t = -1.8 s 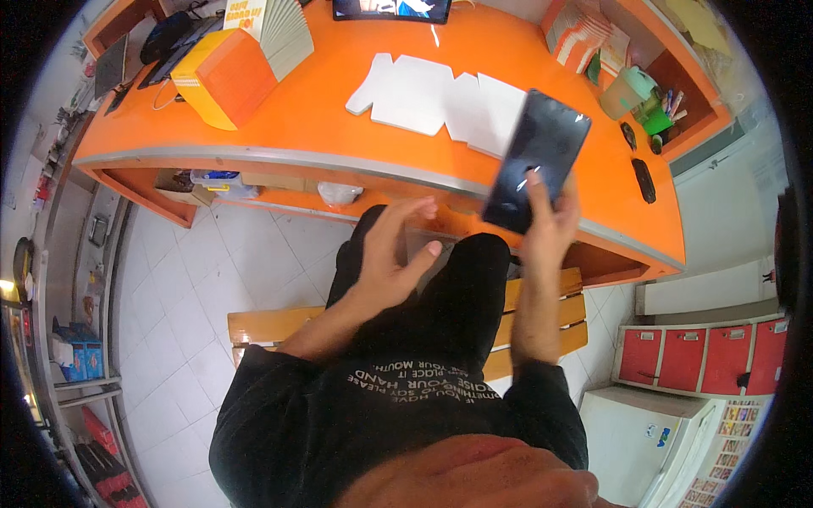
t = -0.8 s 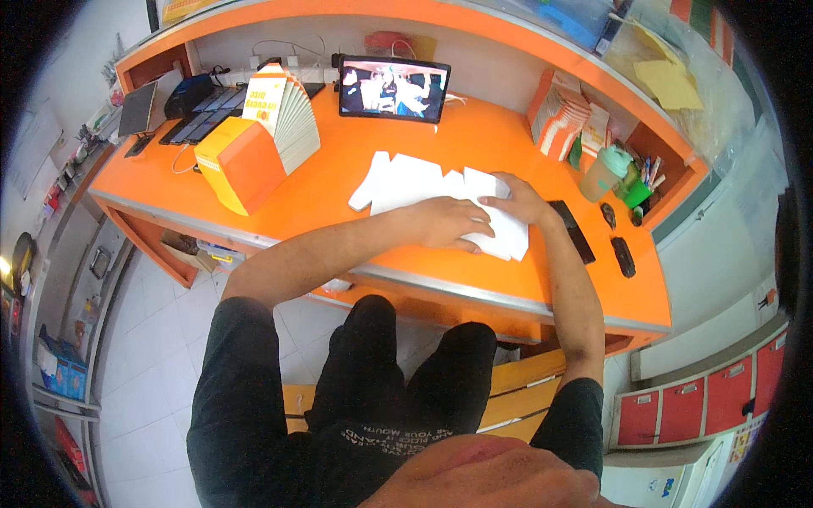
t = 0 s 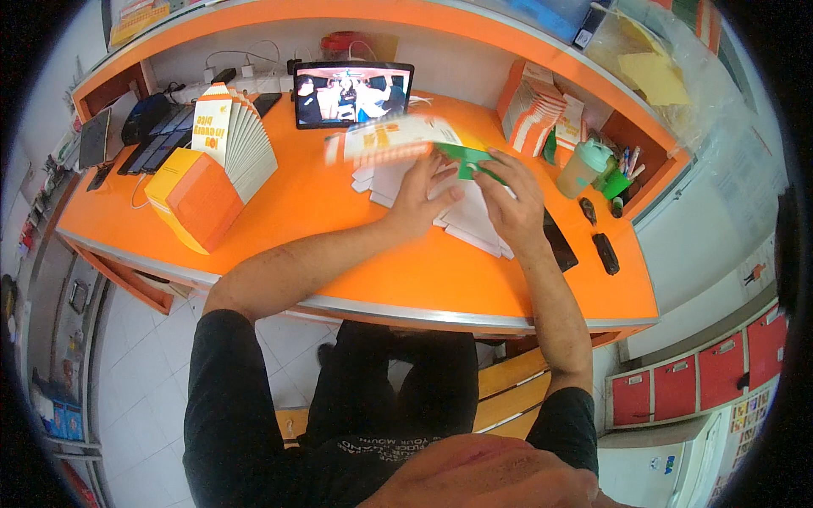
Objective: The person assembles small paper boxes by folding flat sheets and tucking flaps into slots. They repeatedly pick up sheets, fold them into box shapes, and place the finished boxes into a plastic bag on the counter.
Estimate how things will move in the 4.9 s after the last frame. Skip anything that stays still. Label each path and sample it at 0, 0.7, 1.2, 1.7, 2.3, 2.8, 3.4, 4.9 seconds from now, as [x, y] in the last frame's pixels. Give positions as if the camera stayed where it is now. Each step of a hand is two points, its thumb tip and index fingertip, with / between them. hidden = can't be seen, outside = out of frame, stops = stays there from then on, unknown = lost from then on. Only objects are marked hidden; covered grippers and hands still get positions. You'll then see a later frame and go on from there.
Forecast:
printed paper box: [426, 144] [410, 182] [404, 171] [415, 152] [412, 157] [407, 165] [402, 188] [459, 135]
left hand: [460, 181]/[455, 151] [417, 156]/[449, 162] [448, 179]/[461, 167] [465, 189]/[469, 164] [463, 170]/[463, 157] [467, 181]/[471, 171] [465, 187]/[462, 167] [475, 189]/[484, 163]
right hand: [488, 182]/[481, 173] [481, 188]/[486, 178] [466, 196]/[463, 181] [484, 185]/[495, 161] [483, 192]/[486, 161] [468, 195]/[474, 177] [480, 185]/[475, 178] [497, 190]/[490, 180]

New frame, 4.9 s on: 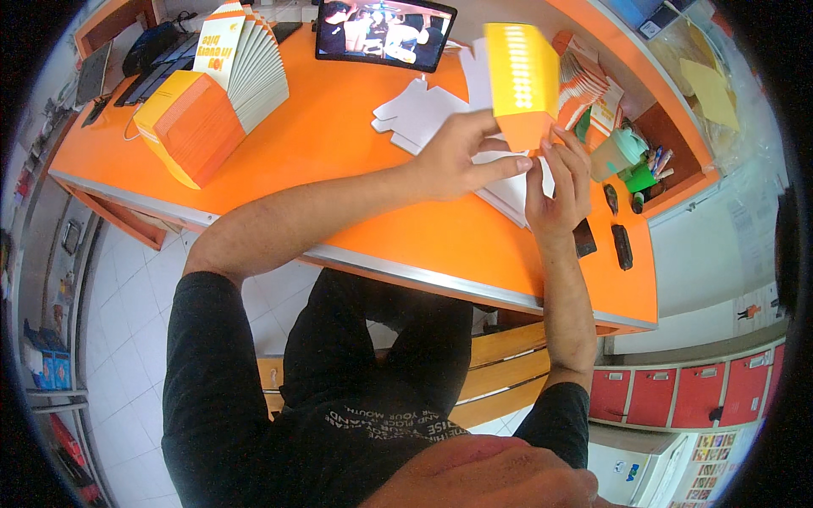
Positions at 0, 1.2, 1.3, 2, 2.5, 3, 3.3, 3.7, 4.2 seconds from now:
printed paper box: [514, 86] [449, 96] [453, 98] [471, 118] [485, 175] [514, 126] [490, 106] [494, 110] [464, 186]
left hand: [521, 149]/[534, 123] [521, 161]/[527, 144] [525, 163]/[532, 147] [519, 168]/[527, 138] [515, 179]/[511, 183] [513, 146]/[521, 148] [512, 144]/[518, 127] [510, 149]/[513, 137] [506, 160]/[518, 122]
right hand: [538, 156]/[536, 143] [521, 165]/[529, 156] [521, 165]/[529, 156] [535, 156]/[542, 130] [527, 165]/[529, 135] [496, 171]/[558, 112] [526, 153]/[543, 127] [513, 154]/[531, 134] [532, 159]/[530, 150]

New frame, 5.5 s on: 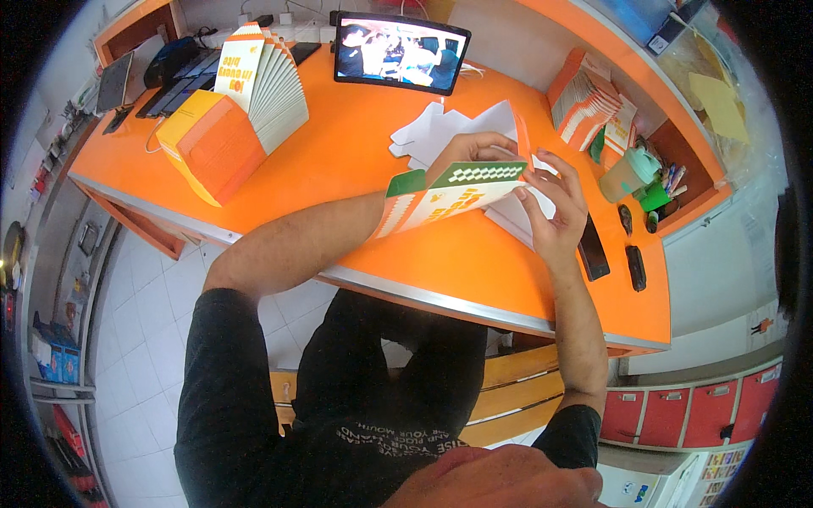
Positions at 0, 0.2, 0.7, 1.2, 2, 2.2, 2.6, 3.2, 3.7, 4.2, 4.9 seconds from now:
printed paper box: [460, 182] [458, 195] [532, 164] [535, 152] [492, 124] [502, 138] [554, 184] [546, 234] [394, 376] [393, 383] [380, 404]
left hand: [511, 174]/[518, 156] [486, 158]/[510, 159] [492, 156]/[511, 143] [517, 231]/[516, 113] [446, 84]/[465, 95] [453, 96]/[464, 104] [523, 225]/[540, 189] [509, 276]/[481, 177] [379, 411]/[406, 393] [359, 392]/[378, 370] [374, 386]/[371, 380]
right hand: [518, 192]/[524, 170] [515, 195]/[540, 150] [557, 163]/[590, 148] [518, 185]/[568, 142] [515, 199]/[571, 135] [514, 200]/[577, 140] [529, 197]/[599, 165] [589, 279]/[630, 268] [413, 411]/[427, 385] [420, 363]/[430, 341] [390, 410]/[401, 393]

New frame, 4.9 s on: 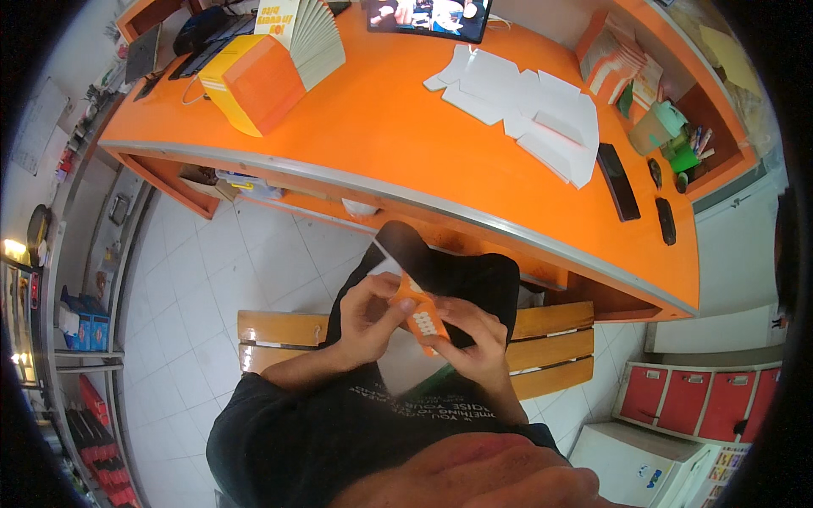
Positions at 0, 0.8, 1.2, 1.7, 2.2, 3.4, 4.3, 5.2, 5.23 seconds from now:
printed paper box: [413, 324] [413, 296] [415, 276] [418, 307] [407, 286] [391, 289] [404, 294] [390, 276] [393, 276]
left hand: [408, 302]/[406, 296] [433, 302]/[429, 290] [391, 290]/[403, 270] [421, 312]/[421, 309] [414, 289]/[415, 278] [420, 307]/[421, 291] [414, 297]/[418, 287] [377, 288]/[409, 270] [375, 273]/[408, 259]
right hand: [423, 334]/[435, 312] [442, 302]/[447, 293] [429, 306]/[433, 297] [459, 278]/[465, 274] [428, 290]/[434, 285] [432, 302]/[430, 294] [422, 300]/[443, 295] [435, 309]/[432, 299] [436, 310]/[431, 301]

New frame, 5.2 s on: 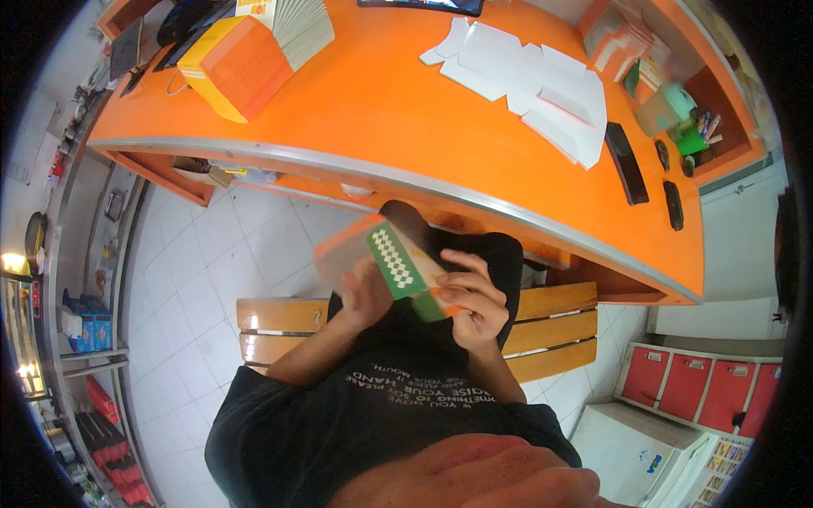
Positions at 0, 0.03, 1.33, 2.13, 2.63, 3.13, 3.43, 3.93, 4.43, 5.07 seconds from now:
printed paper box: [387, 264] [390, 264] [372, 273] [359, 258] [407, 305] [417, 304] [406, 308] [413, 282] [429, 249] outside
left hand: [373, 278]/[407, 257] [371, 262]/[406, 245] [420, 288]/[425, 273] [399, 267]/[401, 259] [421, 286]/[415, 271] [413, 289]/[407, 279] [406, 306]/[399, 256] [372, 331]/[397, 259] [321, 268]/[328, 204] [187, 32]/outside
right hand: [435, 298]/[432, 288] [437, 299]/[431, 290] [439, 285]/[443, 275] [421, 275]/[418, 259] [427, 276]/[450, 280] [435, 271]/[449, 279] [442, 260]/[442, 282] [517, 259]/[478, 245] [460, 260]/[461, 244] [405, 318]/[398, 266]

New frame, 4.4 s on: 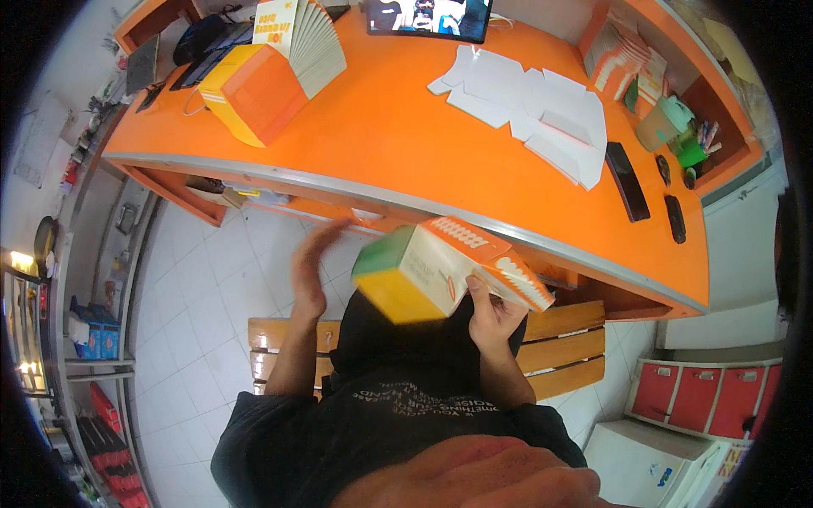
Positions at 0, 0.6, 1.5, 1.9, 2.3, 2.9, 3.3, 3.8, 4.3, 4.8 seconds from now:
printed paper box: [438, 271] [220, 26] [259, 50] [259, 53] [264, 44] [233, 54] [233, 54] [254, 42] [238, 61] [240, 60]
left hand: [336, 288]/[342, 228] [207, 57]/[179, 12] [258, 78]/[266, 44] [282, 77]/[275, 48] [281, 46]/[256, 12] [458, 152]/[465, 118] [357, 73]/[326, 7] [248, 69]/[244, 40] [259, 93]/[260, 62] [446, 137]/[456, 87]
right hand: [467, 281]/[468, 265] [415, 336]/[409, 286] [415, 315]/[411, 288] [481, 273]/[485, 240] [561, 145]/[557, 121] [564, 131]/[565, 129] [560, 138]/[560, 133] [553, 143]/[552, 134] [565, 136]/[562, 132] [565, 131]/[568, 143]

